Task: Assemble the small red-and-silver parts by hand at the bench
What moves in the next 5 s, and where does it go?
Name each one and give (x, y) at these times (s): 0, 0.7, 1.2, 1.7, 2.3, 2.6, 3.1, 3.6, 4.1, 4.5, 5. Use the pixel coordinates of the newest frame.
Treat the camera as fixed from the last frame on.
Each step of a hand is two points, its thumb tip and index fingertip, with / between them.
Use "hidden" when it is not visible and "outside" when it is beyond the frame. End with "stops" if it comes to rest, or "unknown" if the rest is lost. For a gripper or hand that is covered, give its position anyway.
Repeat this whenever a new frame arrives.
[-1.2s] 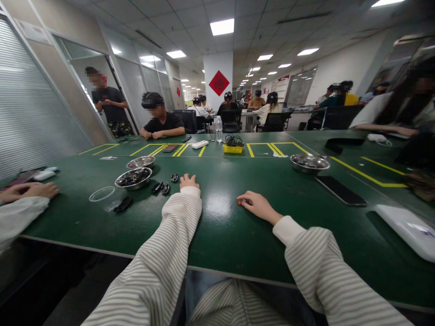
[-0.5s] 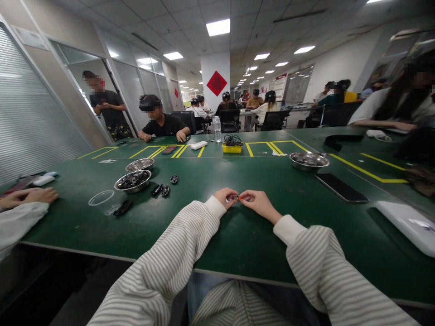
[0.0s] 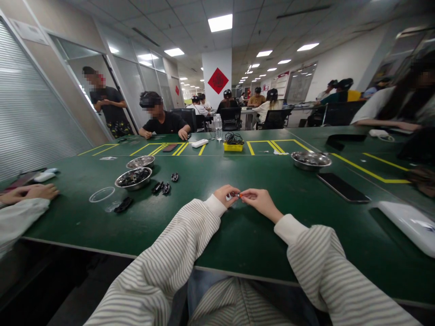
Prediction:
small red-tipped black part: (240, 197) (240, 196) (218, 187) (199, 179) (219, 192) (241, 201) (242, 201) (242, 200) (242, 199) (241, 196) (240, 195)
small silver connector part: (232, 197) (231, 197) hidden hidden (193, 181) (193, 181) (199, 180) (215, 187) (235, 199) (232, 196) (232, 196)
left hand: (238, 198)/(239, 194) (238, 200)/(239, 195) (205, 182)/(206, 180) (196, 182)/(195, 178) (220, 193)/(223, 189) (234, 204)/(241, 198) (197, 184)/(198, 182) (220, 190)/(220, 187) (237, 203)/(238, 197) (237, 199)/(240, 193) (239, 198)/(240, 194)

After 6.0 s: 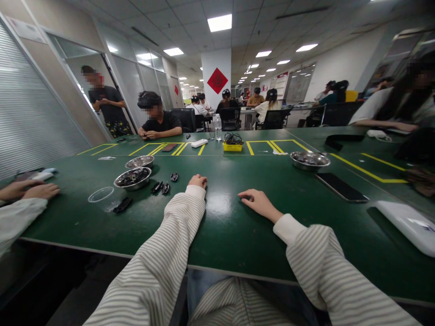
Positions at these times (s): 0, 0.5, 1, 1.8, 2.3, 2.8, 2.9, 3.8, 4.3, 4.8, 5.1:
small red-tipped black part: (218, 187) (199, 180) (219, 191) (248, 200) (246, 199) (242, 200) (241, 199) (240, 196) (242, 198) hidden hidden
small silver connector part: (216, 191) (204, 186) (194, 182) (215, 191) (230, 198) (234, 199) (234, 199) (231, 197) (234, 199) hidden hidden
left hand: (206, 184)/(208, 182) (196, 183)/(195, 177) (221, 191)/(222, 190) (196, 184)/(196, 181) (232, 200)/(234, 196) (235, 202)/(237, 199) (235, 202)/(236, 199) (237, 200)/(237, 197) (236, 202)/(239, 198) (210, 185)/(211, 183) (201, 183)/(203, 182)

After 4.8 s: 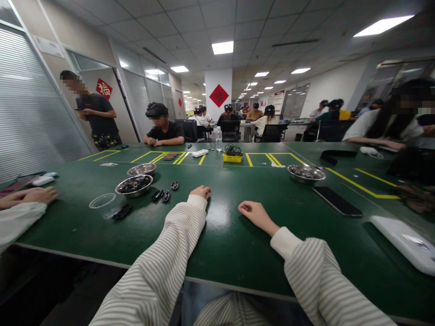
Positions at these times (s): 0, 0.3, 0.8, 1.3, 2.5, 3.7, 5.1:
small red-tipped black part: hidden hidden hidden (227, 207) (241, 207) (237, 208) hidden
small silver connector part: hidden hidden hidden (195, 193) (225, 204) (229, 208) hidden
left hand: (210, 194)/(211, 192) (201, 193)/(203, 192) (202, 193)/(201, 190) (227, 208)/(230, 203) (227, 207)/(230, 201) (236, 210)/(238, 206) (208, 195)/(208, 193)

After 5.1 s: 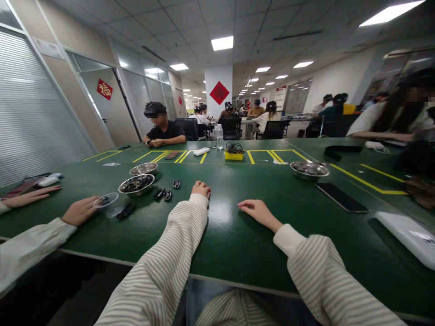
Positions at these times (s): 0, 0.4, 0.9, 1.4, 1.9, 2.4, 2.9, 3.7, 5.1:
small red-tipped black part: hidden (232, 205) (245, 208) (242, 204) (241, 205) (241, 205) (227, 198) (206, 189) (243, 205)
small silver connector part: hidden (203, 191) (214, 196) (228, 203) (232, 205) (233, 207) hidden hidden (224, 199)
left hand: (210, 193)/(210, 191) (234, 209)/(236, 204) (208, 193)/(207, 189) (231, 206)/(234, 199) (237, 208)/(240, 203) (239, 208)/(241, 204) (220, 195)/(222, 193) (202, 191)/(201, 187) (225, 201)/(228, 195)

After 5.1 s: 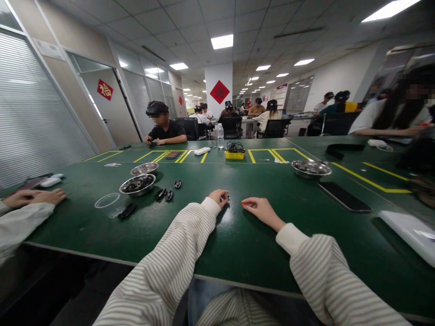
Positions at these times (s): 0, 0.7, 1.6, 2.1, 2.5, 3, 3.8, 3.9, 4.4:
small silver connector part: (225, 198) (234, 204) (234, 204) hidden hidden hidden hidden hidden (234, 203)
left hand: (226, 201)/(229, 194) (238, 207)/(241, 201) (239, 206)/(241, 200) (231, 200)/(233, 198) (205, 191)/(206, 188) (212, 192)/(213, 191) (203, 190)/(204, 186) (203, 191)/(204, 189) (239, 208)/(242, 202)
right hand: (244, 207)/(242, 204) (244, 205)/(242, 202) (244, 205)/(244, 204) (244, 206)/(240, 203) (245, 206)/(241, 194) (244, 207)/(240, 195) (244, 211)/(241, 209) (245, 211)/(241, 209) (244, 205)/(242, 203)

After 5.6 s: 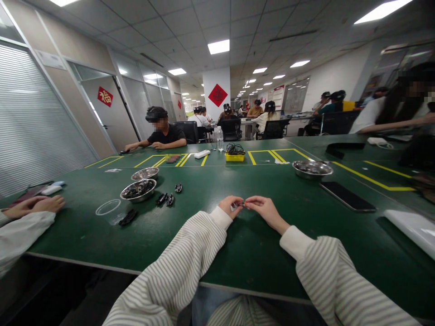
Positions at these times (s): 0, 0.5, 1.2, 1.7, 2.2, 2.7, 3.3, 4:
small red-tipped black part: (245, 204) (246, 203) (246, 205) (245, 204) (225, 197) (208, 191) (233, 203) (250, 210)
small silver connector part: (236, 205) (236, 204) (237, 206) (238, 207) hidden hidden (201, 192) (204, 191)
left hand: (241, 209)/(243, 202) (242, 208)/(243, 202) (244, 208)/(246, 204) (244, 208)/(247, 205) (212, 193)/(215, 192) (204, 191)/(203, 188) (235, 209)/(237, 200) (206, 192)/(208, 192)
right hand: (247, 206)/(246, 202) (247, 208)/(246, 197) (248, 209)/(246, 198) (248, 208)/(246, 201) (246, 211)/(242, 203) (247, 211)/(242, 206) (250, 205)/(245, 203) (247, 213)/(245, 213)

